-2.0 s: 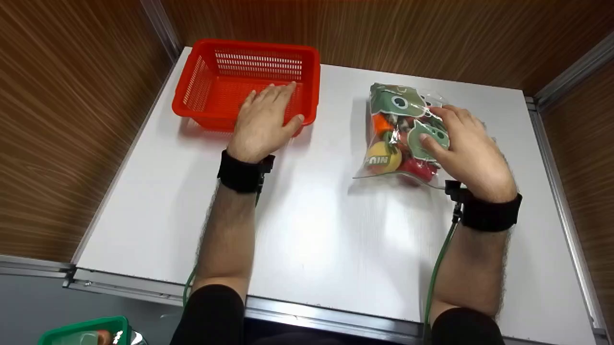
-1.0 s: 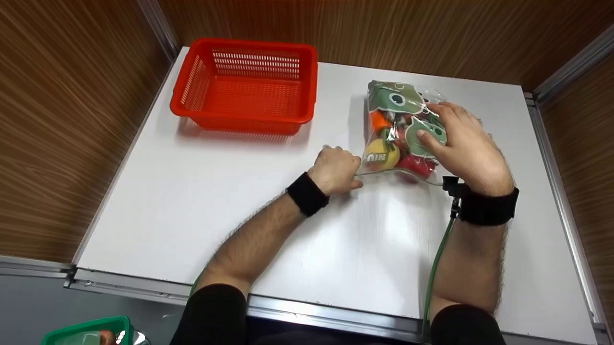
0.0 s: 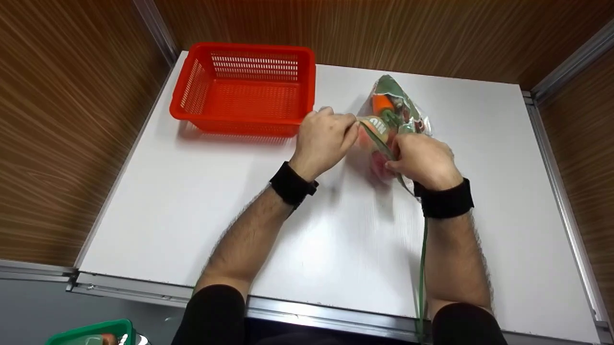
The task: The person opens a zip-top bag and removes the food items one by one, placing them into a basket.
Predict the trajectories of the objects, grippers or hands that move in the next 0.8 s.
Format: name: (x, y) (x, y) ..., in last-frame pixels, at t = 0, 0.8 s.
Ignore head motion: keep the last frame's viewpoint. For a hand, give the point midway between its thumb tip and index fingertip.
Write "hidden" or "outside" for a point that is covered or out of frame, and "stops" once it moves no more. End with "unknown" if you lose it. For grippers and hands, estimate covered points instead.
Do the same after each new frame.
clear zip-top bag with green print: (391, 127) (366, 123)
red bell pepper: (383, 166) (372, 145)
yellow apple with red blush: (370, 133) (346, 124)
left hand: (359, 126) (342, 100)
right hand: (398, 160) (411, 140)

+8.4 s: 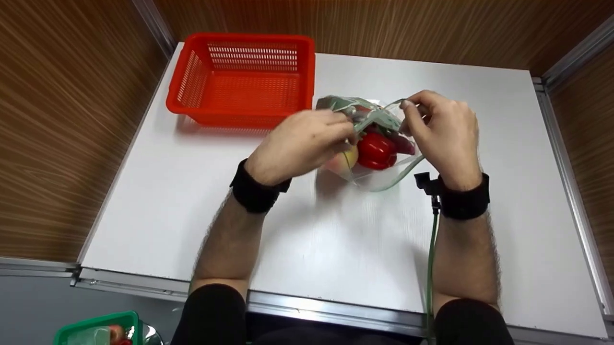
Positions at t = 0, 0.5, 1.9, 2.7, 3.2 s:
red bell pepper: hidden (384, 143) (371, 149) (370, 150) (351, 121)
orange carrot with green top: hidden (353, 108) (372, 123) (374, 117) (379, 114)
yellow apple with red blush: hidden (356, 138) (344, 128) (352, 138) (357, 144)

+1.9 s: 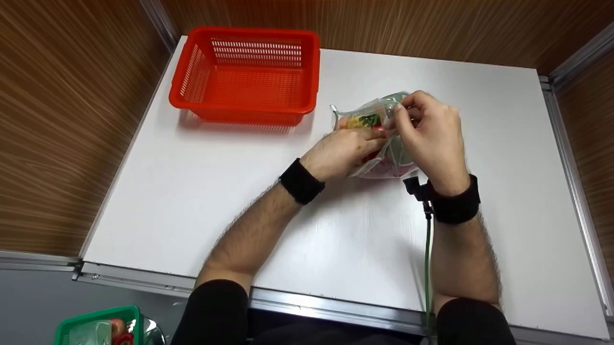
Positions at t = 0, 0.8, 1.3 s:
red bell pepper: (375, 147) (375, 147) (356, 118)
yellow apple with red blush: (349, 125) (357, 135) (362, 142)
left hand: (384, 147) (389, 141) (365, 120)
right hand: (400, 109) (409, 102) (422, 97)

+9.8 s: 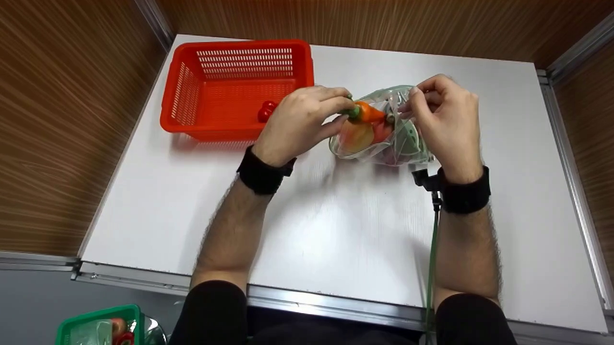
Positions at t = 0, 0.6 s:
orange carrot with green top: (366, 113) (349, 106)
left hand: (358, 113) (335, 101)

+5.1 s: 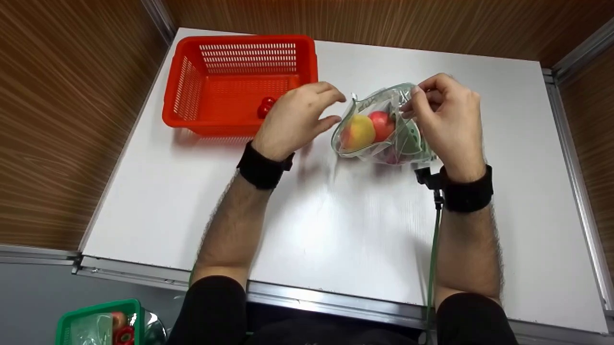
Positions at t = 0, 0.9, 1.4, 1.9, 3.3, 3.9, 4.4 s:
yellow apple with red blush: (358, 132) (361, 136) (358, 135) (354, 134) (355, 122) (329, 96) (290, 75)
left hand: (347, 109) (374, 133) (366, 127) (357, 131) (366, 117) (338, 93) (301, 73)
right hand: (418, 91) (416, 92) (403, 99) (395, 107) (405, 97) stops

